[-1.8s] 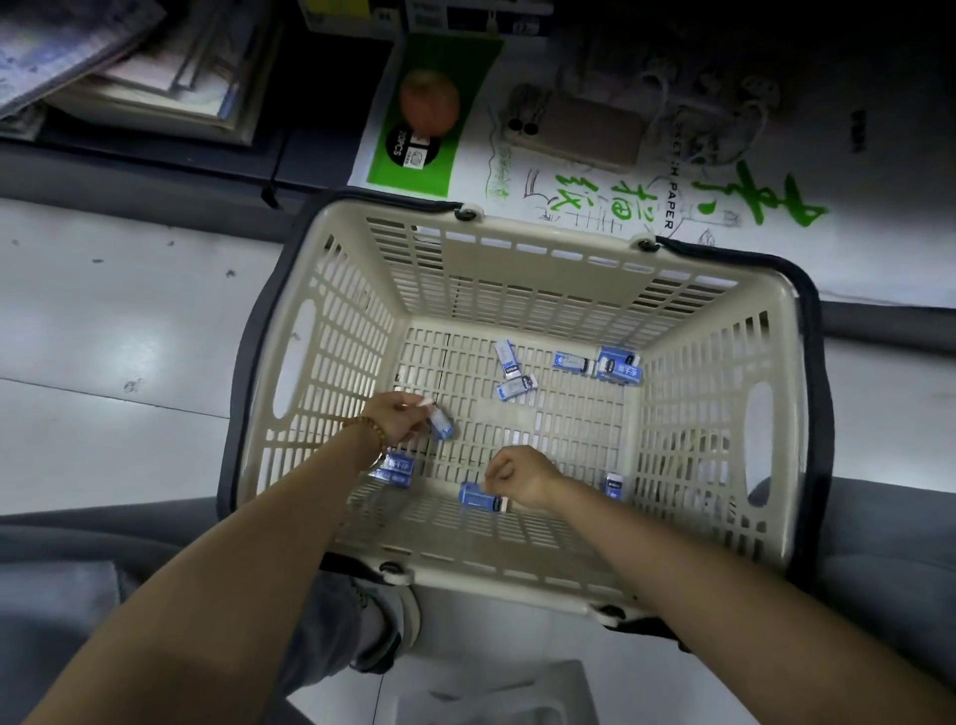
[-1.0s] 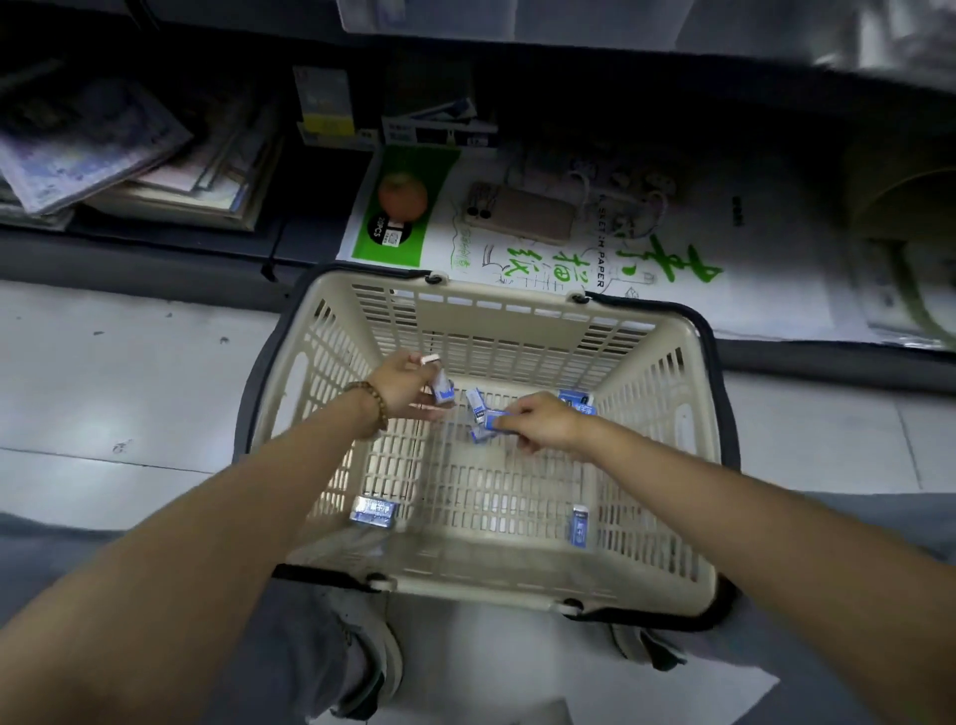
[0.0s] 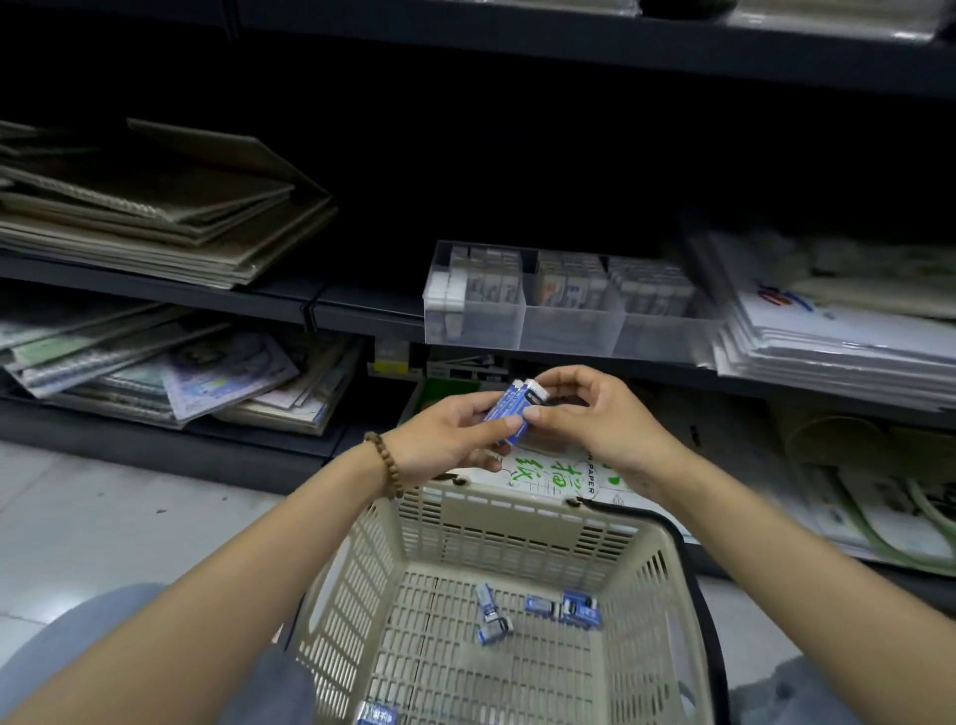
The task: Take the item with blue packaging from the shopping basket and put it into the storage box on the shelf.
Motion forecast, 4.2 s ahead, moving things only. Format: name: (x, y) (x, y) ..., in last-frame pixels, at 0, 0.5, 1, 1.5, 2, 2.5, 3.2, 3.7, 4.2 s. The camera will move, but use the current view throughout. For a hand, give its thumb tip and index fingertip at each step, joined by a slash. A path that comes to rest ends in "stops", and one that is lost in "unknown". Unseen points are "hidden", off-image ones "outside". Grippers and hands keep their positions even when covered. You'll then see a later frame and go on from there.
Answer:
blue-sleeved white eraser: (505, 407) (473, 296) (493, 280) (480, 288) (477, 280) (477, 281) (475, 284) hidden hidden
blue-sleeved white eraser: (523, 414) (482, 302) (498, 283) (483, 290) (477, 288) (478, 290) (475, 292) hidden hidden
left hand: (520, 419)/(539, 405) (487, 320)/(483, 287) (437, 282)/(410, 260) (438, 284)/(433, 281) (438, 285)/(436, 280) (442, 290)/(439, 279) (456, 521)/(456, 513) unknown
right hand: (524, 414)/(529, 385) (491, 297)/(483, 284) (488, 273)/(510, 261) (472, 293)/(502, 280) (469, 286)/(496, 286) (470, 279)/(498, 288) (524, 484)/(517, 481) (566, 716)/(580, 693) outside

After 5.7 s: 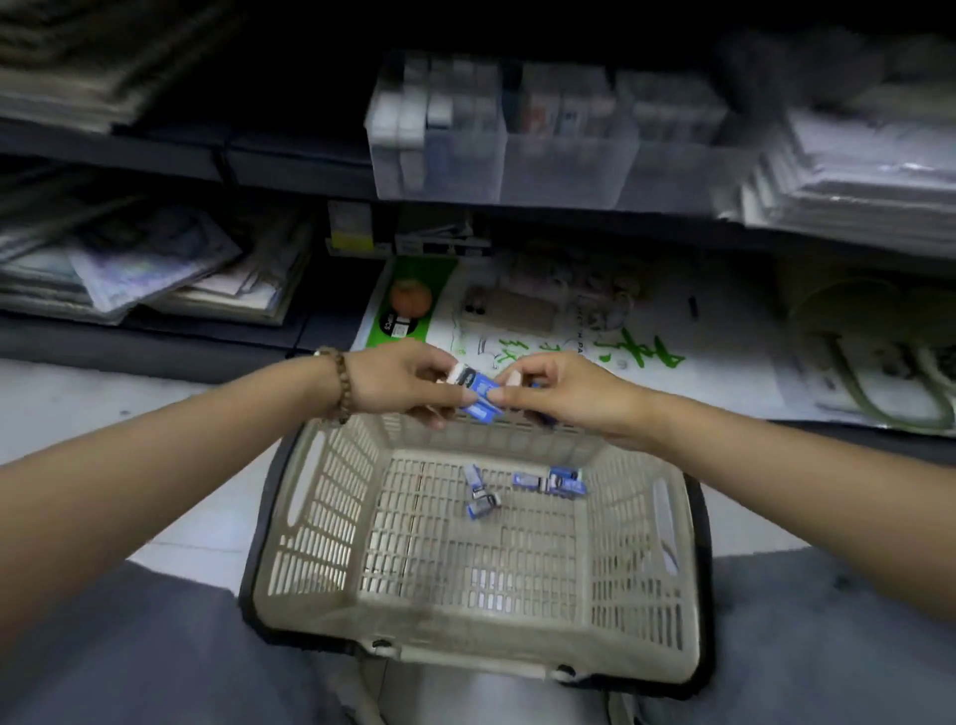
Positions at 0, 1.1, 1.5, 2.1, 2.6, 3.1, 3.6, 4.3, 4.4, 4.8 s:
blue-sleeved white eraser: (474, 381) (463, 276) (437, 264) (471, 306) (484, 298) (436, 171) (441, 70) (434, 88) (437, 89) (436, 120)
blue-sleeved white eraser: (478, 407) (516, 259) (451, 264) (487, 304) (491, 299) (442, 174) (444, 70) (434, 94) (437, 95) (437, 131)
blue-sleeved white eraser: (523, 398) (581, 316) (536, 295) (501, 303) (495, 295) (441, 167) (442, 61) (431, 98) (435, 100) (437, 139)
left hand: (474, 397)/(472, 405) (456, 253)/(486, 260) (452, 233)/(476, 251) (479, 246)/(505, 293) (509, 293)/(504, 309) (453, 190)/(442, 172) (363, 105)/(369, 92) (374, 120)/(381, 110) (374, 116)/(381, 109) (377, 112)/(387, 115)
right hand: (482, 392)/(492, 404) (522, 280)/(508, 286) (507, 260)/(483, 274) (497, 274)/(491, 273) (506, 266)/(497, 259) (448, 148)/(438, 136) (442, 50)/(442, 72) (424, 116)/(428, 74) (424, 116)/(436, 83) (428, 123)/(464, 120)

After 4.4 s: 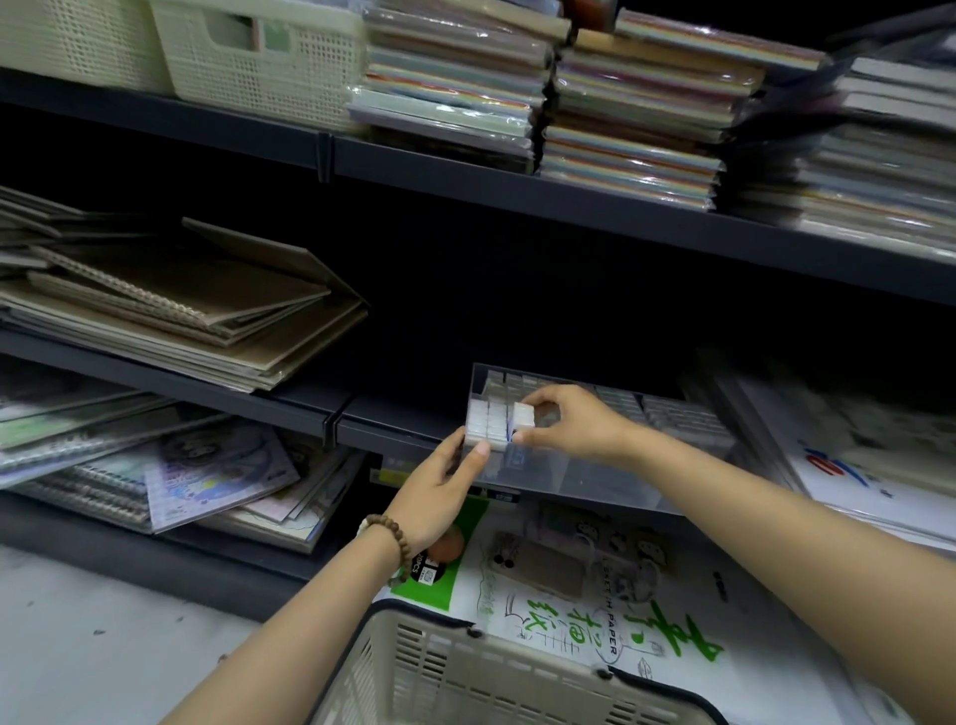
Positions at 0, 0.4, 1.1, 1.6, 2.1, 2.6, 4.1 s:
blue-sleeved white eraser: (523, 426) (514, 444) (518, 444) hidden hidden hidden hidden
blue-sleeved white eraser: outside outside outside outside outside outside (601, 621)
blue-sleeved white eraser: outside outside outside outside outside outside (645, 655)
left hand: (485, 445)/(475, 418) (489, 443)/(478, 422) (496, 521)/(471, 472) outside outside outside (596, 584)/(620, 611)
right hand: (510, 431)/(517, 403) (508, 430)/(531, 424) (567, 418)/(555, 413) outside outside outside (632, 604)/(618, 590)

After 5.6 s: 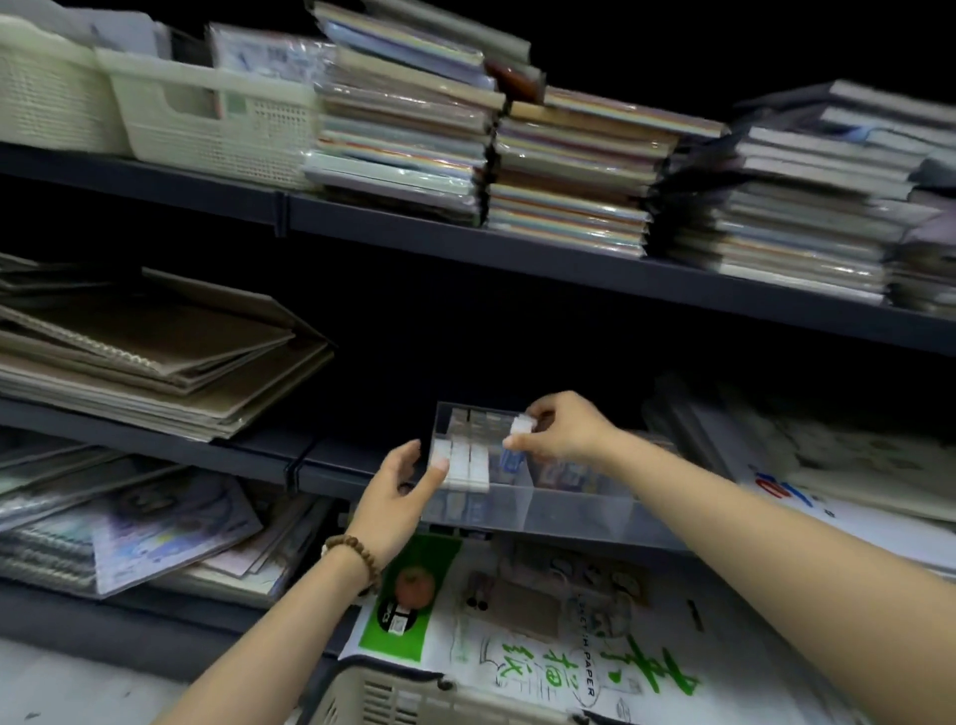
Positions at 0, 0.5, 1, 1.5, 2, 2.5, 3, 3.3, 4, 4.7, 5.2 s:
blue-sleeved white eraser: (515, 444) (500, 451) (502, 458) (499, 454) (499, 455) (499, 455) hidden hidden hidden hidden hidden
blue-sleeved white eraser: (518, 447) (501, 455) (503, 462) (500, 460) (501, 463) (501, 463) hidden hidden hidden hidden hidden
left hand: (443, 463)/(421, 435) (453, 464)/(434, 437) (453, 465)/(434, 438) (448, 466)/(435, 438) (437, 647)/(427, 589) outside outside outside outside outside outside
right hand: (502, 437)/(526, 412) (486, 462)/(510, 440) (490, 452)/(505, 459) (493, 448)/(509, 456) (574, 577)/(557, 568) outside outside outside outside outside outside

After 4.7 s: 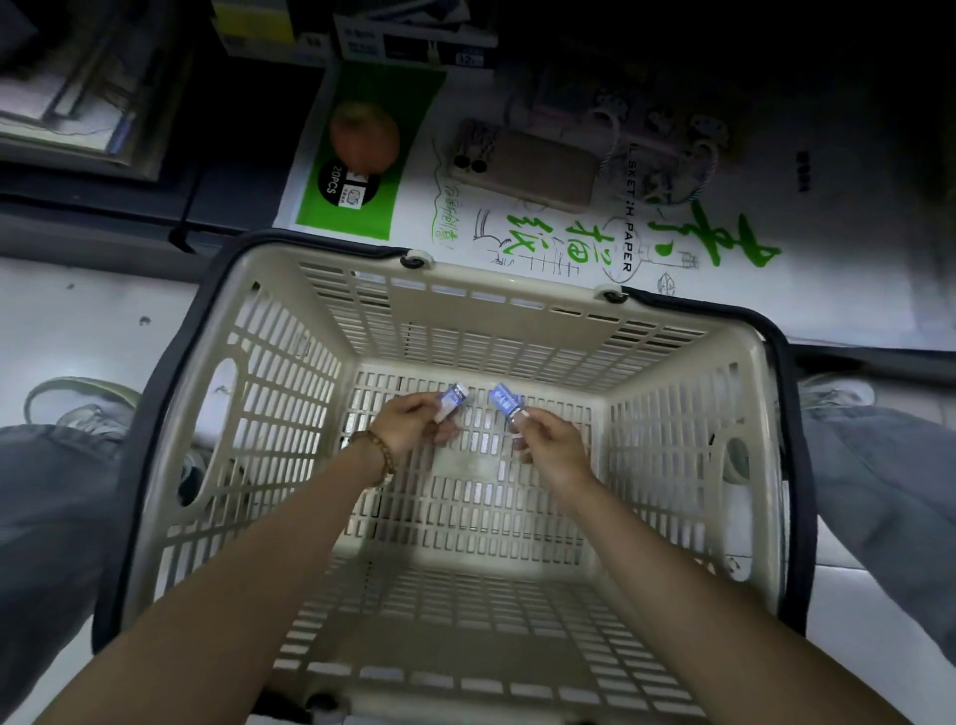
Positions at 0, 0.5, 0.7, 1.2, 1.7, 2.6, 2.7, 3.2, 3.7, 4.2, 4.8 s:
blue-sleeved white eraser: (450, 402) (442, 411) (441, 412) (452, 379) outside hidden hidden hidden outside outside outside
blue-sleeved white eraser: (506, 404) (516, 413) (516, 414) (526, 411) (763, 52) hidden hidden hidden outside outside outside
blue-sleeved white eraser: (509, 407) (451, 425) (444, 420) (461, 390) outside hidden hidden hidden hidden hidden hidden
left hand: (441, 403)/(458, 406) (450, 419)/(451, 414) (435, 408)/(437, 412) (452, 378)/(454, 375) outside unknown
right hand: (515, 418)/(508, 412) (512, 431)/(526, 427) (504, 427)/(526, 427) (539, 422)/(541, 407) (797, 60)/outside unknown

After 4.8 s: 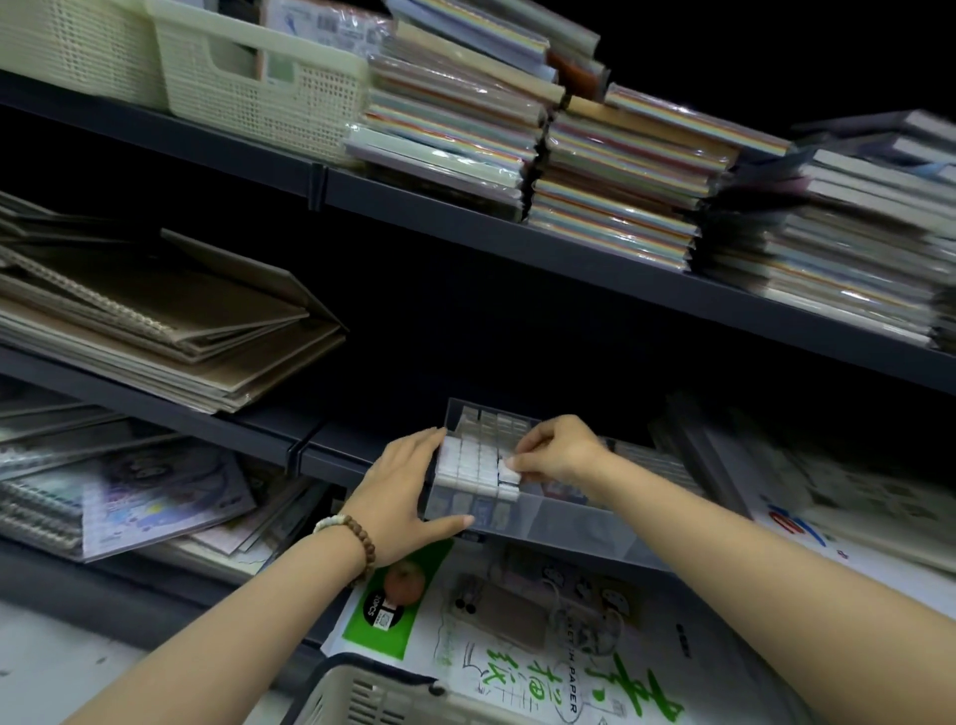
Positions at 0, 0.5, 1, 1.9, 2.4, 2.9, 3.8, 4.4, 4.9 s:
clear plastic divided storage box: (575, 490) (575, 490) (575, 490) (575, 490) (575, 490) (564, 487) (542, 486) (535, 483) (546, 479)
left hand: (477, 514)/(449, 418) (534, 530)/(528, 461) (466, 467)/(443, 436) (464, 469)/(445, 436) (451, 449)/(433, 426) (470, 394)/(450, 381) (465, 431)/(432, 424) (440, 433)/(436, 477) (578, 538)/(548, 555)
right hand: (505, 463)/(518, 460) (546, 431)/(535, 437) (468, 461)/(506, 446) (465, 462)/(498, 454) (524, 417)/(531, 419) (580, 499)/(588, 467) (501, 533)/(531, 439) (480, 540)/(587, 503) (629, 543)/(677, 535)

